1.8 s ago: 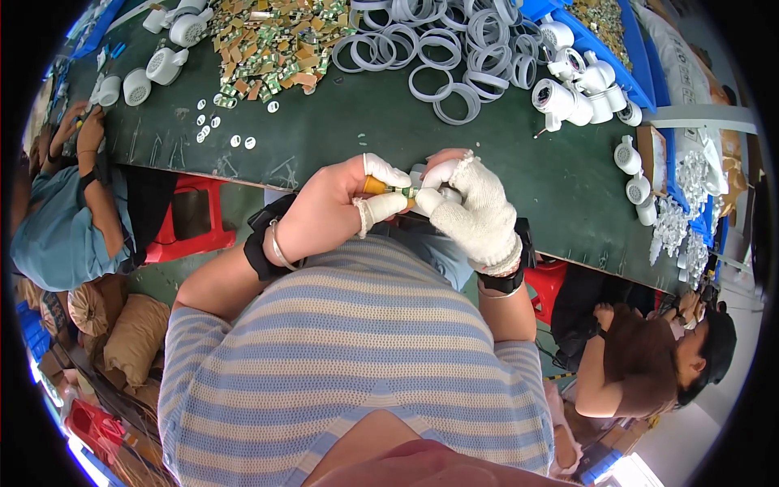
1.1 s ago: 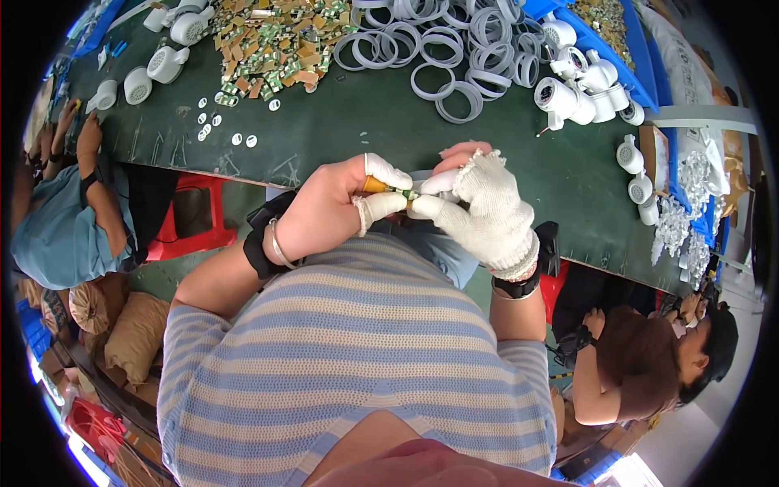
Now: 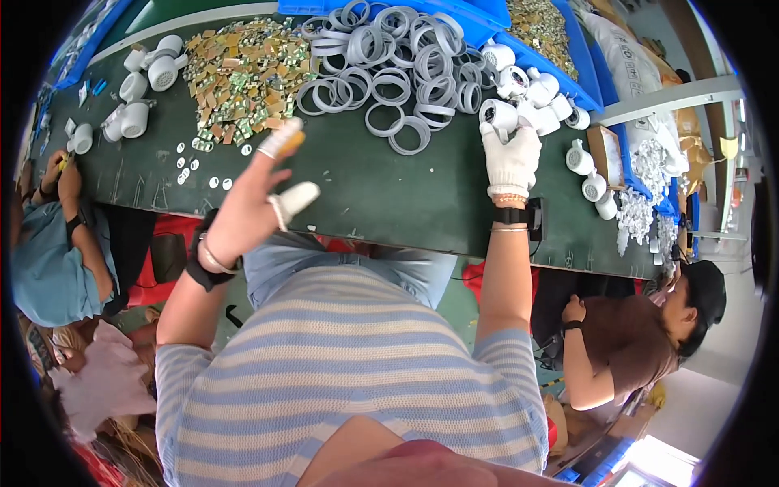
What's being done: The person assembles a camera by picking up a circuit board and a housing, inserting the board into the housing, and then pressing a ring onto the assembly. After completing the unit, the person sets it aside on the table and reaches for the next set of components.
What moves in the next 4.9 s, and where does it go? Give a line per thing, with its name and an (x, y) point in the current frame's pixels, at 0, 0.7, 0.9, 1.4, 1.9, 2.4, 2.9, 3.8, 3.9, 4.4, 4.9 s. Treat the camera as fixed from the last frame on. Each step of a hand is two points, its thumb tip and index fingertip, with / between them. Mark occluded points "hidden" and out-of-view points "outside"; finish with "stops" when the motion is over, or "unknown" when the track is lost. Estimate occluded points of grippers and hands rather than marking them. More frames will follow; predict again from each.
white camera housing: (499, 118) (313, 179) (315, 177) (357, 177) (357, 186) (365, 215) (412, 211) (432, 177) (434, 177) (418, 177) (411, 186)
gray plastic ring: (409, 135) (409, 135) (423, 135) (371, 205) (369, 210) (372, 227) (424, 219) (441, 176) (441, 174) hidden hidden
small green circuit board: hidden hidden hidden hidden hidden hidden hidden (261, 160) (259, 162) (298, 170) (322, 185)
left hand: (311, 193)/(293, 124) (309, 178)/(312, 141) (311, 177)/(316, 145) (351, 216)/(347, 148) (362, 247)/(346, 152) (369, 260)/(376, 193) (312, 217)/(307, 171) (247, 159)/(248, 149) (246, 162)/(246, 152) (285, 175)/(290, 161) (344, 219)/(363, 200)
right hand: (487, 123)/(512, 118) (417, 160)/(412, 139) (431, 161)/(426, 150) (401, 221)/(396, 202) (398, 220)/(394, 196) (356, 235)/(370, 176) (420, 186)/(413, 191) (450, 196)/(454, 184) (440, 203)/(442, 191) (411, 193)/(415, 188) (386, 204)/(390, 201)

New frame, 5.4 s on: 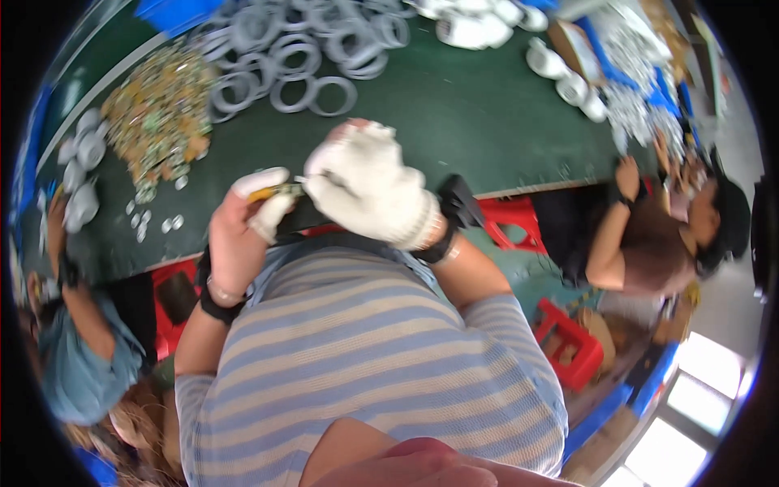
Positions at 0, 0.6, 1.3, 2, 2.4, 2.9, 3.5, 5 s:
white camera housing: (329, 170) (357, 189) (358, 189) (347, 192) (343, 192) (335, 190) (72, 226) (72, 226)
white camera housing: (463, 30) (463, 30) (463, 30) (463, 30) (463, 30) (463, 30) (467, 32) (290, 210)
gray plastic ring: (332, 96) (332, 96) (332, 96) (332, 96) (332, 96) (332, 96) (332, 96) (321, 172)
small green circuit board: (292, 190) (308, 200) (316, 207) (311, 206) (311, 213) (300, 210) hidden hidden
left hand: (285, 204)/(281, 176) (297, 218)/(294, 191) (307, 219)/(306, 198) (303, 223)/(300, 202) (304, 228)/(300, 208) (287, 221)/(285, 205) (178, 190)/(130, 148) (285, 230)/(286, 161)
right hand: (321, 176)/(322, 174) (326, 200)/(323, 194) (336, 206)/(332, 199) (328, 207)/(324, 197) (326, 215)/(322, 203) (314, 218)/(312, 199) (457, 25)/(486, 28) (354, 204)/(343, 193)

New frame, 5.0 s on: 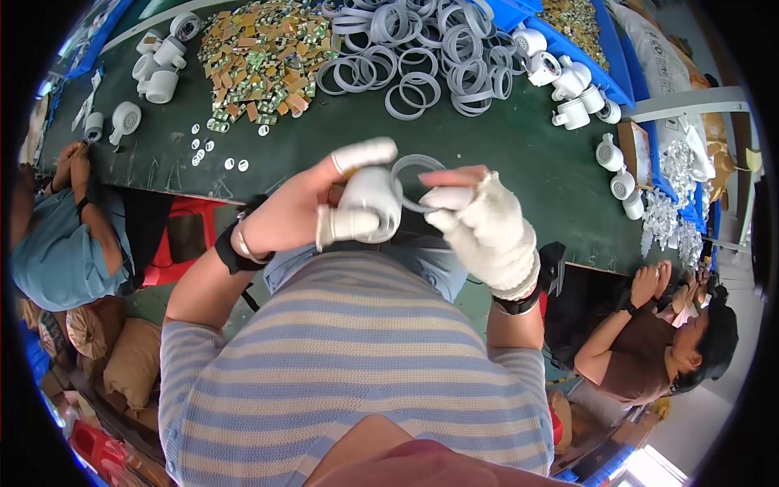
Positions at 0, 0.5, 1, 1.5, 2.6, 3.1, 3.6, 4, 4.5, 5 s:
white camera housing: (370, 203) (381, 174) (380, 180) (394, 214) (426, 239) (428, 215) (420, 203) (407, 191) (361, 194) (154, 101)
gray plastic ring: (420, 183) (391, 202) (385, 191) (400, 223) hidden hidden hidden (403, 182) (373, 181) (279, 155)
small green circuit board: hidden hidden hidden hidden (393, 183) (397, 214) (395, 200) (394, 204) (352, 182) hidden
left hand: (368, 219)/(388, 159) (379, 241)/(371, 136) (384, 230)/(375, 139) (390, 249)/(405, 174) (377, 184)/(383, 163) (388, 217)/(389, 198) (384, 215)/(386, 193) (379, 215)/(383, 197) (331, 191)/(329, 170) (148, 109)/(146, 89)
right hand: (432, 221)/(433, 208) (417, 222)/(411, 193) (410, 211)/(417, 174) (395, 196)/(407, 174) (426, 206)/(426, 197) (417, 219)/(419, 214) (411, 210)/(414, 200) (409, 212)/(413, 201) (404, 213)/(409, 184) (581, 135)/(580, 128)

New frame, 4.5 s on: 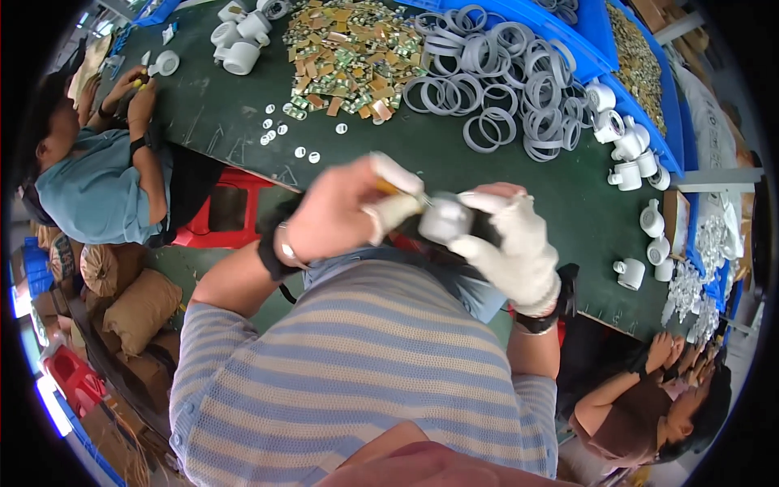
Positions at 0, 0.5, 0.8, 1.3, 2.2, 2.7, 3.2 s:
white camera housing: (446, 219) (226, 69) (207, 76) stops
gray plastic ring: (446, 205) (349, 152) (287, 122) (204, 89) stops
left hand: (401, 204)/(403, 183) (220, 76)/(220, 55) (240, 89)/(237, 70) (523, 294)/(555, 266) (541, 259)/(532, 258) (538, 248)/(530, 252) (531, 251)/(524, 253)
right hand: (465, 240)/(476, 214) (632, 195)/(632, 188) (639, 222)/(627, 216) (629, 146)/(621, 141) (559, 127)/(573, 125) (517, 158)/(526, 154) (511, 159)/(520, 156)

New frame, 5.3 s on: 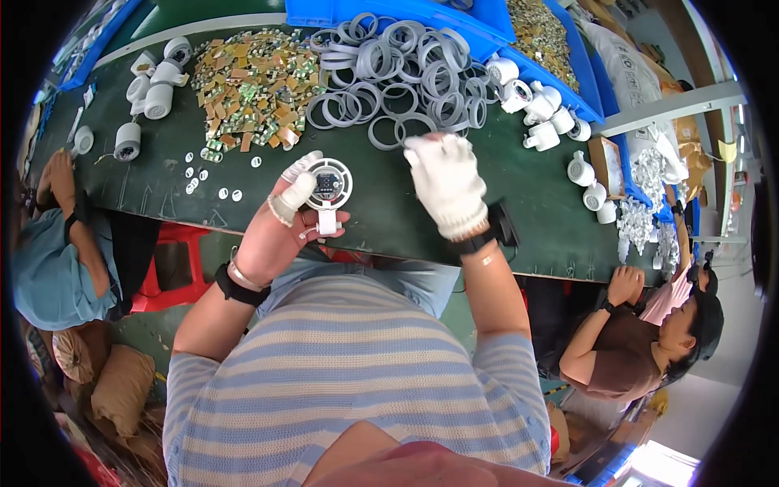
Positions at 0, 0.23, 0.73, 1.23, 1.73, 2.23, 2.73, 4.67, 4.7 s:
white camera housing: (326, 185) (354, 186) (380, 205) (381, 213) (382, 220) (392, 227) (454, 191) (400, 228) (398, 228)
gray plastic ring: (415, 130) (386, 228) (391, 232) (393, 237) (387, 228) (397, 240) (457, 185) (394, 220) (392, 220)
left hand: (297, 171)/(322, 165) (328, 181)/(345, 157) (378, 264)/(366, 169) unknown
right hand: (410, 159)/(410, 148) (413, 248)/(412, 235) (417, 237)/(412, 220) (416, 244)/(409, 227) (412, 225)/(416, 200) (383, 223)/(393, 197) (444, 204)/(451, 193) (391, 245)/(396, 235) (390, 246)/(395, 237)

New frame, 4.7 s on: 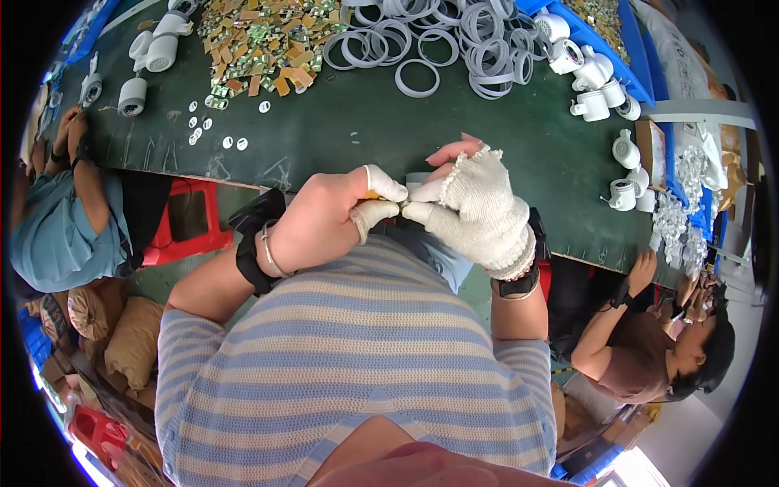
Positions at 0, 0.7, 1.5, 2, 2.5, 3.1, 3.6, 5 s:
white camera housing: (425, 192) (144, 78) (143, 98) stops
white camera housing: (626, 151) (626, 151) (566, 128) (365, 172) (348, 168) (371, 207) (390, 157) (466, 161)
gray plastic ring: (417, 78) (417, 78) (417, 78) (417, 78) (436, 146) (427, 184) (402, 191) hidden
left hand: (391, 211)/(397, 195) (158, 95)/(134, 77) (324, 153)/(313, 104) (329, 127)/(387, 160) (363, 188)/(370, 130) (368, 205)/(389, 152) (389, 232)/(380, 113) (294, 90)/(276, 82)
right hand: (413, 211)/(420, 201) (491, 158)/(501, 146) (542, 137)/(569, 119) (407, 189)/(404, 128) (484, 149)/(460, 137) (442, 210)/(447, 181) (436, 215)/(429, 182) (458, 119)/(480, 121)

